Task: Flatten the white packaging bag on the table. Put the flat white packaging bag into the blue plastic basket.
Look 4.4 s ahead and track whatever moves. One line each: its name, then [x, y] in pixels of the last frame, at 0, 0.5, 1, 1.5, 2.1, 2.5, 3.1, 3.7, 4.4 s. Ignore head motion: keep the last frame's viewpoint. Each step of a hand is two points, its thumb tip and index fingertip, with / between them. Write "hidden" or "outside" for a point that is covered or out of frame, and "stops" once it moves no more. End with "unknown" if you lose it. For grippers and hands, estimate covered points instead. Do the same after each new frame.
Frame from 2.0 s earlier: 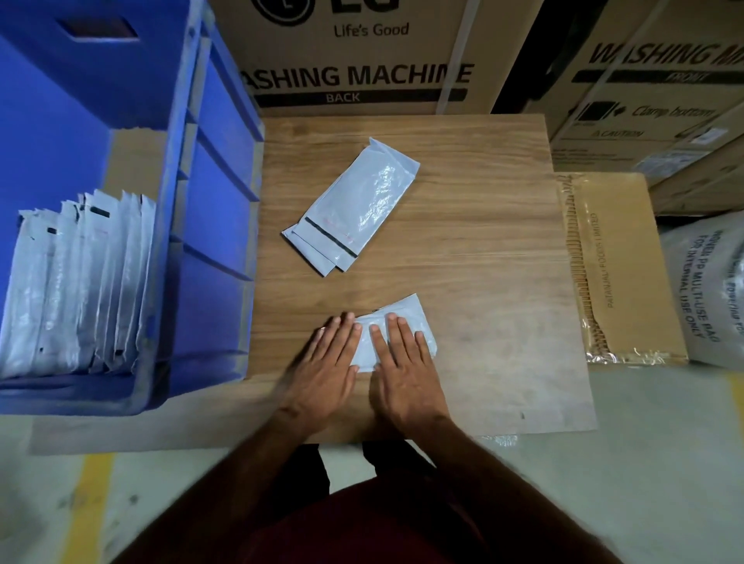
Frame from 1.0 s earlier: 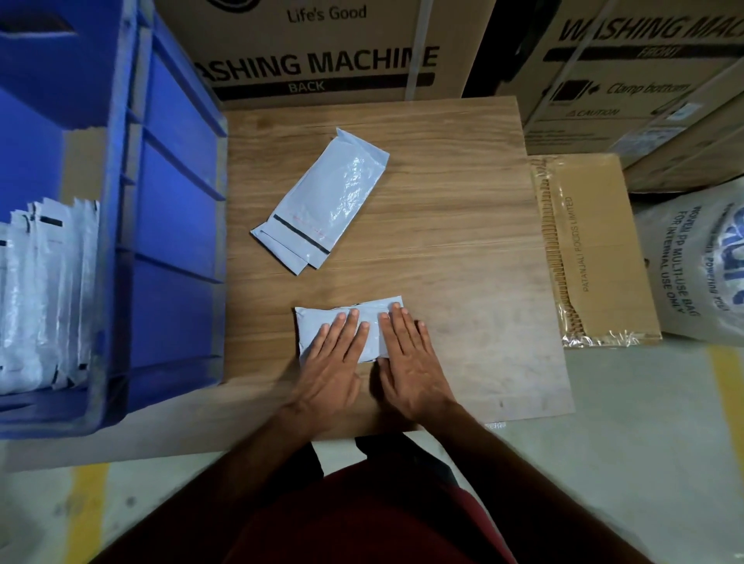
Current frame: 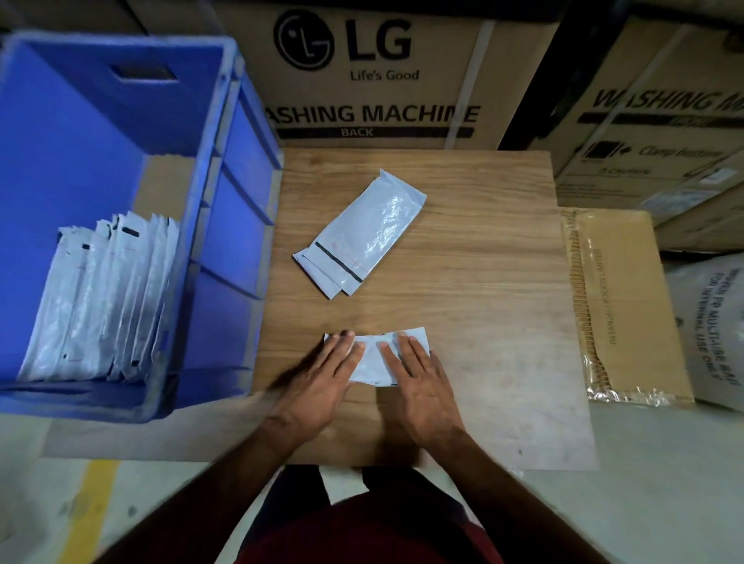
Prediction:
small white packaging bag: [377, 357] [349, 258] [73, 205] [127, 245] [176, 304] [167, 316] hidden hidden hidden
left hand: [345, 379]/[353, 346] [306, 302]/[335, 240] [2, 221]/[45, 158] [90, 211]/[147, 230] [187, 254]/[213, 273] [171, 285]/[193, 286] [153, 287]/[189, 283] [44, 208]/[101, 173] [370, 307]/[339, 265]
right hand: [401, 393]/[388, 342] [401, 294]/[370, 235] [110, 270]/[118, 195] [103, 311]/[152, 252] [158, 321]/[174, 327] [123, 344]/[197, 330] [101, 337]/[187, 322] [97, 236]/[129, 174] [410, 266]/[404, 233]

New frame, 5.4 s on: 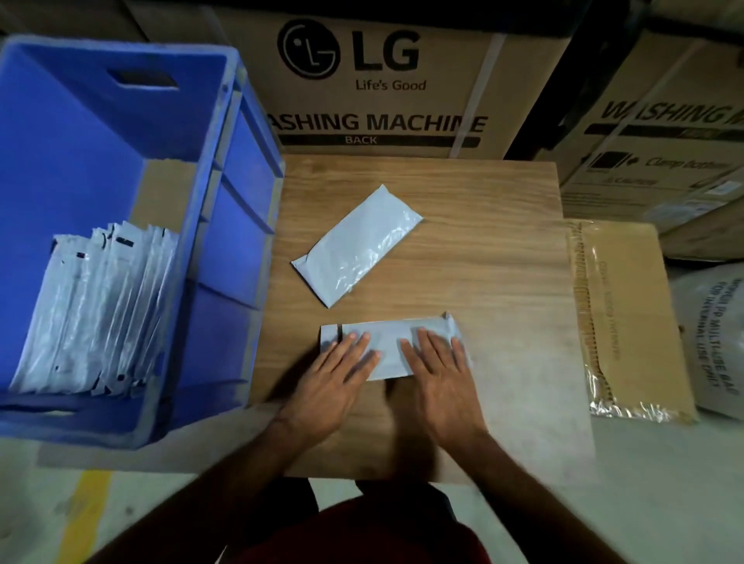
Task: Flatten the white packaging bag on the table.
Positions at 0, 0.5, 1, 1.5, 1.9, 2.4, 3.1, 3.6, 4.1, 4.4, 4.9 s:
white packaging bag with black stripe: [392, 348] [389, 380] [386, 382] [388, 383] [386, 384] [389, 382] [394, 389] [384, 386] [387, 377] stops
left hand: [351, 380]/[372, 349] [354, 396]/[349, 358] [376, 407]/[378, 365] [412, 414]/[419, 372] [390, 406]/[394, 365] [364, 416]/[352, 367] [330, 416]/[367, 374] [327, 372]/[361, 330] [364, 412]/[359, 366] [382, 420]/[388, 379] [388, 428]/[383, 375]
right hand: [422, 383]/[410, 343] [384, 410]/[385, 364] [405, 405]/[408, 361] [442, 398]/[448, 359] [420, 402]/[426, 363] [394, 406]/[396, 365] [420, 419]/[411, 367] [424, 407]/[413, 350] [393, 412]/[392, 369] [418, 412]/[418, 375] [429, 412]/[437, 370]

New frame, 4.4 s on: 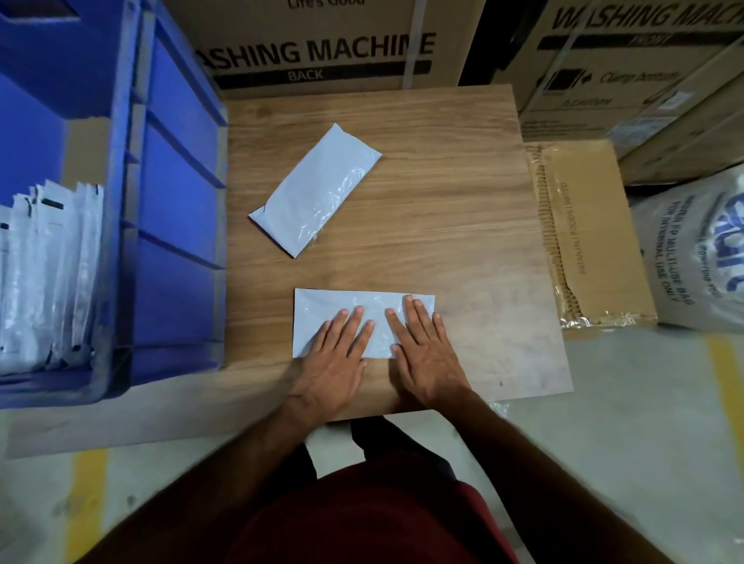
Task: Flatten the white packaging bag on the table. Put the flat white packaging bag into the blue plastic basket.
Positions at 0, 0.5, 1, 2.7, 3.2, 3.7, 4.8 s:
white packaging bag with black stripe: [364, 324] [368, 323] [368, 322] outside [125, 265] [125, 274] [95, 271]
left hand: [362, 360]/[364, 320] [370, 367]/[358, 316] [357, 354]/[357, 322] outside/[6, 181] [120, 223]/[137, 225] [124, 243]/[150, 245] [59, 239]/[135, 225]
right hand: [397, 346]/[394, 311] [408, 344]/[411, 303] [386, 362]/[390, 314] outside [98, 307]/[153, 291] [90, 299]/[126, 300] [37, 319]/[130, 275]

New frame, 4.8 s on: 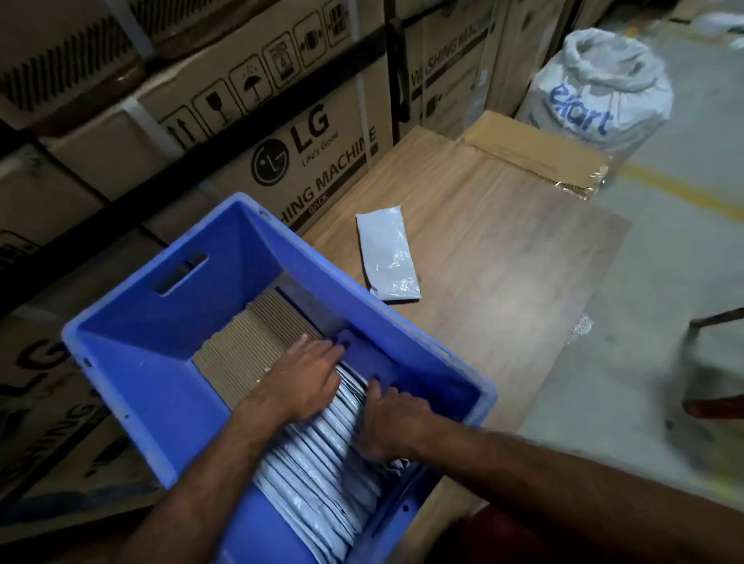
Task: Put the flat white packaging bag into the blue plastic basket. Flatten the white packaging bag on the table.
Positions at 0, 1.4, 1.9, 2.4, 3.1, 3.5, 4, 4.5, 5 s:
white packaging bag with black stripe: [387, 254] [384, 250] [483, 279] [504, 293] stops
left hand: [337, 369]/[340, 346] [418, 261]/[383, 271] [486, 313]/[472, 287] [498, 309]/[467, 300] [518, 298]/[489, 280] [529, 290]/[497, 272] [535, 283]/[509, 261] [514, 294]/[482, 283] [506, 314]/[474, 299]
right hand: [364, 443]/[376, 370] [409, 250]/[379, 232] [517, 270]/[480, 257] [521, 291]/[492, 273] [536, 278]/[503, 260] [535, 268]/[510, 249] [539, 263]/[517, 245] [525, 278]/[498, 259] [517, 298]/[489, 284]

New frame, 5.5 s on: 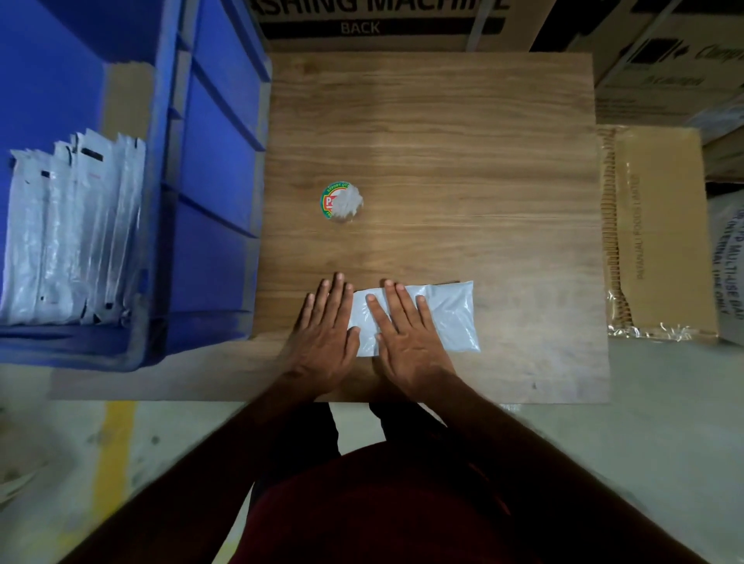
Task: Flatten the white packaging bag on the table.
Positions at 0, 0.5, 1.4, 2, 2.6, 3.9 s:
white packaging bag with black stripe: [398, 320] [403, 318] [398, 305] [399, 302] [399, 302] [392, 308]
left hand: [352, 330]/[343, 288] [371, 335]/[380, 303] [372, 326]/[364, 287] [393, 328]/[393, 284] [421, 341]/[433, 295] [367, 329]/[364, 289]
right hand: [381, 336]/[376, 297] [424, 355]/[421, 301] [396, 331]/[396, 289] [423, 323]/[426, 283] [457, 321]/[470, 284] [387, 342]/[399, 292]

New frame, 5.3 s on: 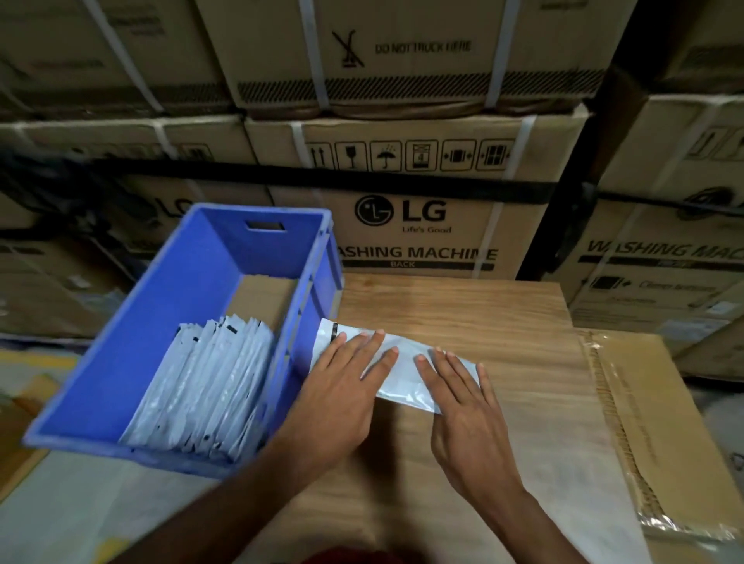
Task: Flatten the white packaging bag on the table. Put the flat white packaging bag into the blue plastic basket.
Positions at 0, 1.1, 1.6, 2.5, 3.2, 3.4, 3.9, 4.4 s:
white packaging bag with black stripe: [398, 369] [241, 349] [262, 387] hidden hidden hidden hidden hidden
left hand: [360, 392]/[387, 354] [238, 326]/[261, 330] [269, 351]/[281, 354] [238, 379]/[278, 371] [236, 381]/[281, 359] [196, 378]/[264, 335] [198, 375]/[261, 322] [174, 411]/[206, 351]
right hand: [449, 414]/[423, 358] [193, 405]/[244, 357] [235, 415]/[275, 412] [205, 394]/[271, 386] [226, 416]/[268, 389] [199, 424]/[248, 382] [164, 423]/[246, 377] [192, 437]/[243, 369]

